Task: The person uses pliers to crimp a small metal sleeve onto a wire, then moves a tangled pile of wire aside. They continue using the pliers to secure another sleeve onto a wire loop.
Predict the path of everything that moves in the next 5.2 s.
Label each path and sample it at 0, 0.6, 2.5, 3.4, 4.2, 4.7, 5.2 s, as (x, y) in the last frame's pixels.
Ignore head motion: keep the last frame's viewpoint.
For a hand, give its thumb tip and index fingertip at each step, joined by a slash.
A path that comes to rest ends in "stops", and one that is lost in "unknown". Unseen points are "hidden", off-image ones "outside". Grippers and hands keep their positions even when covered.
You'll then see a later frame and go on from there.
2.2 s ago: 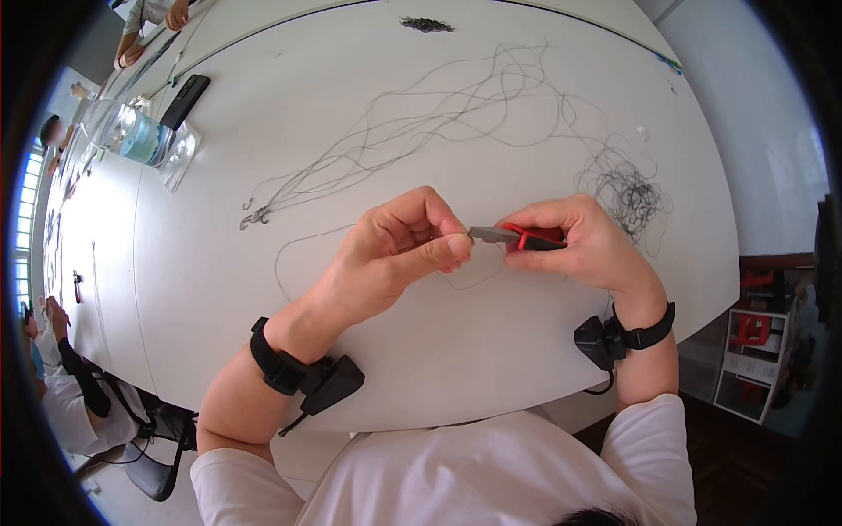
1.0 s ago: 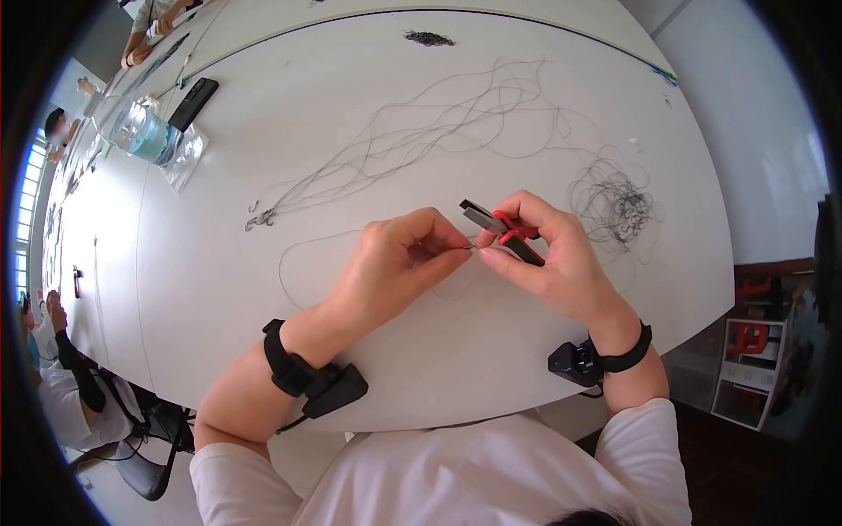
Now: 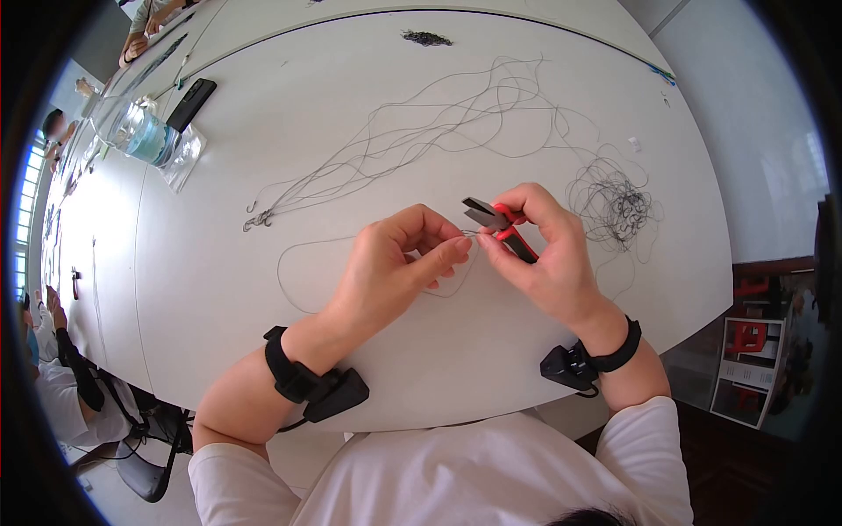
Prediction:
thin wire leader with hook: (470, 233) (467, 237) (455, 218) (456, 223) (460, 234) (458, 221) (450, 229)
left hand: (462, 243)/(453, 246) (458, 247)/(447, 248) (443, 218)/(444, 229) (447, 231)/(444, 235) (451, 242)/(444, 249) (462, 233)/(470, 249) (382, 182)/(431, 196)

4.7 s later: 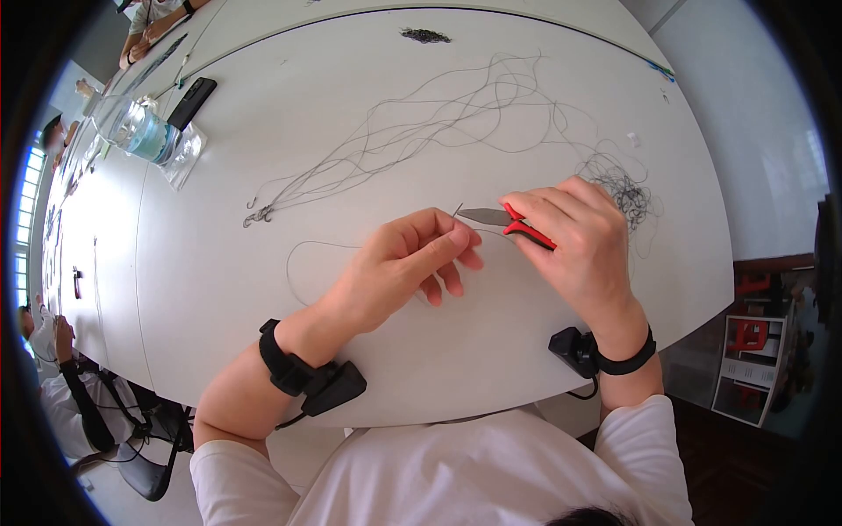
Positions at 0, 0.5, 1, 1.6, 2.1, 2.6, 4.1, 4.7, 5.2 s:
left hand: (460, 226)/(469, 242) (379, 175)/(428, 188) (438, 216)/(451, 242) (431, 221)/(430, 252) (429, 215)/(431, 242) (437, 213)/(429, 214) (444, 222)/(439, 219) stops

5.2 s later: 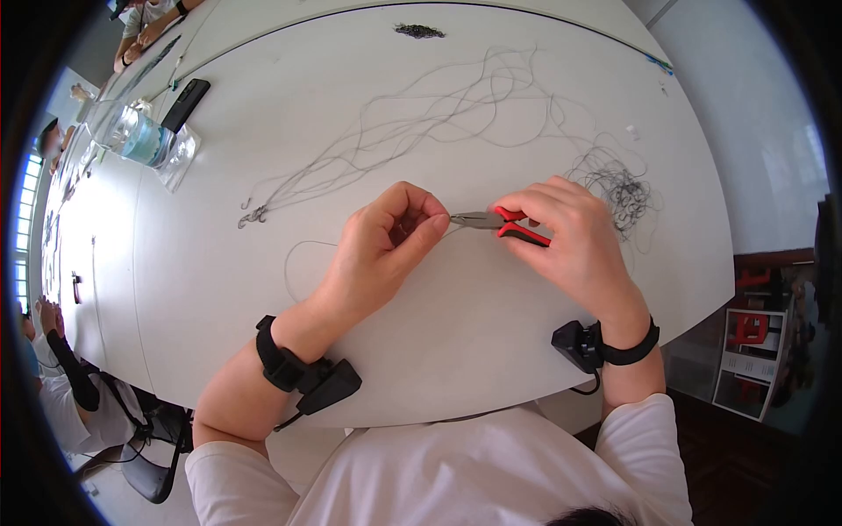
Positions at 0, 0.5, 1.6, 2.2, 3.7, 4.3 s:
red and black pliers: (504, 222) (513, 207) (483, 234) (502, 218) (519, 221) (499, 228)
thin wire leader with hook: (450, 218) (467, 228) (470, 244) (469, 231) stops
left hand: (439, 220)/(434, 222) (452, 226)/(453, 238) (457, 244)/(443, 230) (456, 238)/(448, 233) (452, 239)/(445, 236) (462, 236)/(452, 234)
right hand: (513, 234)/(509, 212) (479, 230)/(488, 206) (481, 247)/(481, 219) (481, 233)/(491, 208) (492, 250)/(496, 224) (484, 246)/(496, 220)

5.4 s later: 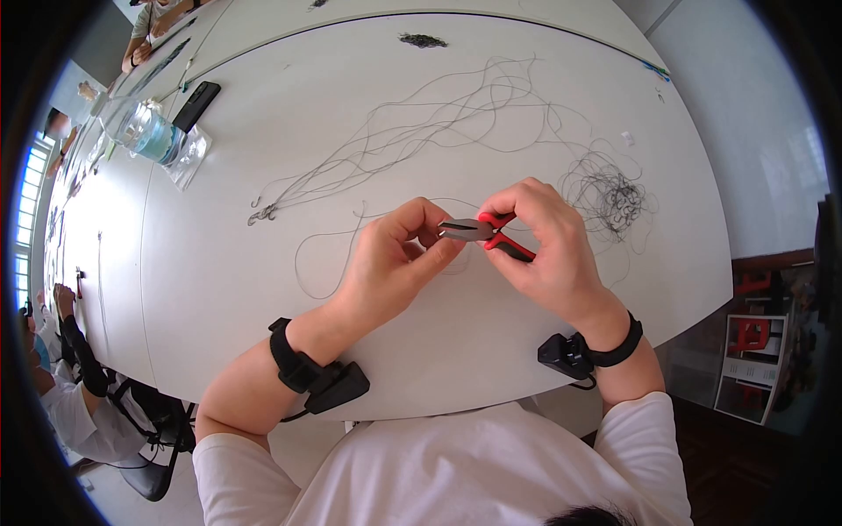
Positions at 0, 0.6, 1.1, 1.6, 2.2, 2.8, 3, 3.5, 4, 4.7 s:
red and black pliers: (489, 233) (489, 226) (499, 220) (511, 211) (506, 215) (590, 174) (589, 104) (556, 103) (635, 202) (657, 176)
thin wire leader with hook: (463, 243) (464, 235) (468, 227) (469, 230) (472, 241) (255, 174) (260, 191) hidden hidden hidden
tangled pile of hooked wires: (609, 200) (609, 200) (609, 200) (609, 200) (609, 200) (609, 200) (609, 200) (609, 200) (609, 200) (657, 211)
left hand: (457, 241)/(446, 242) (455, 235)/(444, 238) (454, 231)/(445, 233) (451, 235)/(443, 230) (454, 240)/(450, 239) (250, 169)/(248, 174) (250, 193)/(247, 194) (258, 194)/(242, 218) (407, 283)/(407, 279) (473, 192)/(473, 156)
right hand: (488, 244)/(490, 218) (485, 242)/(488, 217) (486, 236)/(493, 213) (486, 234)/(494, 215) (481, 242)/(490, 220) (561, 196)/(570, 178) (576, 121)/(584, 106) (544, 107)/(552, 90) (635, 208)/(634, 201) (660, 190)/(655, 182)

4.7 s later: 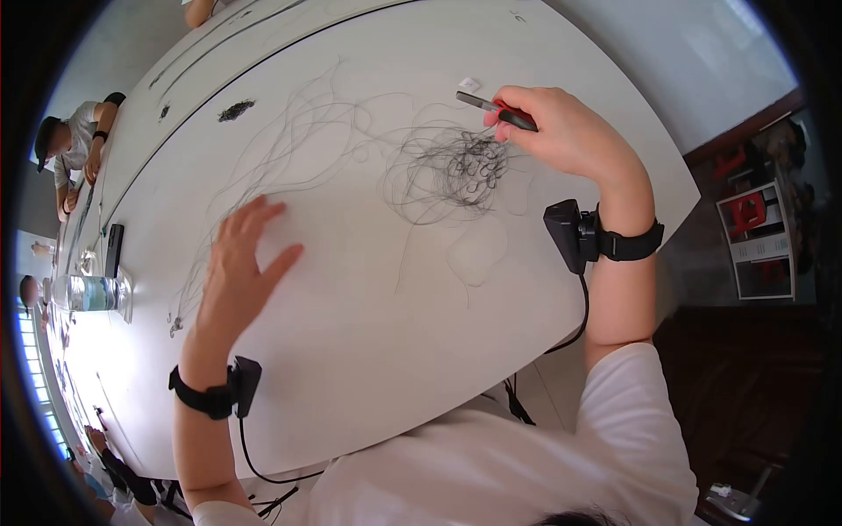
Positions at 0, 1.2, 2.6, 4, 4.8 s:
red and black pliers: (500, 112) (421, 182) (469, 150) (408, 183) (385, 199)
tangled pile of hooked wires: (463, 171) (486, 233) (447, 232) (432, 247) (397, 267)
thin wire leader with hook: hidden hidden hidden (378, 271) (371, 227)
left hand: (285, 247)/(276, 212) (353, 255)/(358, 209) (399, 295)/(405, 269) (366, 281)/(369, 267) (363, 241)/(359, 245)
right hand: (509, 126)/(503, 119) (439, 189)/(430, 170) (485, 171)/(487, 160) (421, 202)/(419, 182) (384, 233)/(391, 220)

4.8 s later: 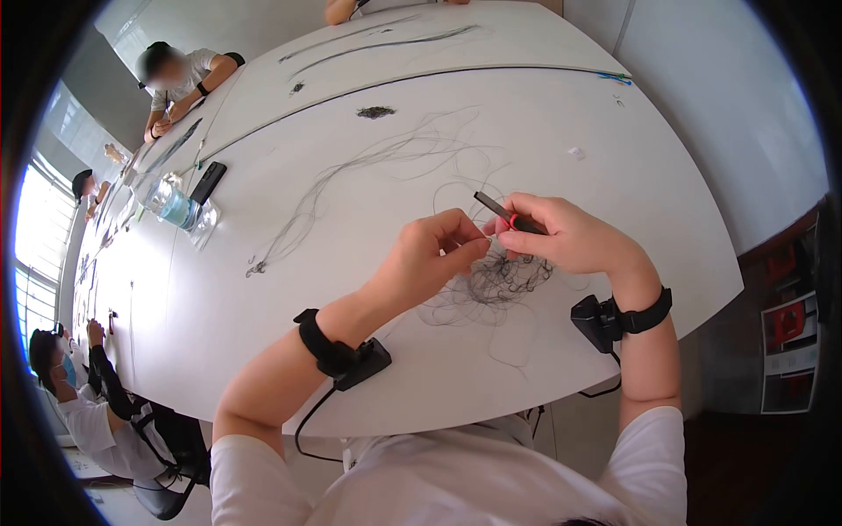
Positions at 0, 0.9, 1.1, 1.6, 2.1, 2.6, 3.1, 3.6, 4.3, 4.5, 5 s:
red and black pliers: (510, 218) (543, 246) (573, 218) (579, 197) (584, 196) (571, 200) (583, 208) stops
tangled pile of hooked wires: (500, 276) (532, 298) (556, 267) (559, 262) (562, 252) (558, 263) (565, 242) (617, 222) (571, 256) (548, 262) (551, 258)
thin wire leader with hook: (491, 238) (370, 216) (354, 198) (410, 227) (428, 208) (423, 259) (407, 237) (389, 260) (371, 268) (393, 263) (395, 277)
left hand: (482, 246)/(475, 250) (282, 196)/(296, 195) (238, 193)/(250, 184) (316, 212)/(323, 215) (358, 249)/(365, 247) (326, 247)/(342, 281) (200, 221)/(214, 253) (271, 254)/(281, 291) (272, 257)/(301, 310) (271, 255)/(300, 309) (265, 255)/(296, 308)
right hand: (504, 242)/(508, 237) (538, 268)/(530, 265) (566, 244)/(563, 243) (574, 226)/(573, 225) (582, 211)/(589, 196) (560, 239)/(568, 230) (586, 213)/(590, 214) (635, 178)/(639, 177) (673, 180)/(673, 181) (656, 198)/(655, 198) (576, 278)/(577, 266)

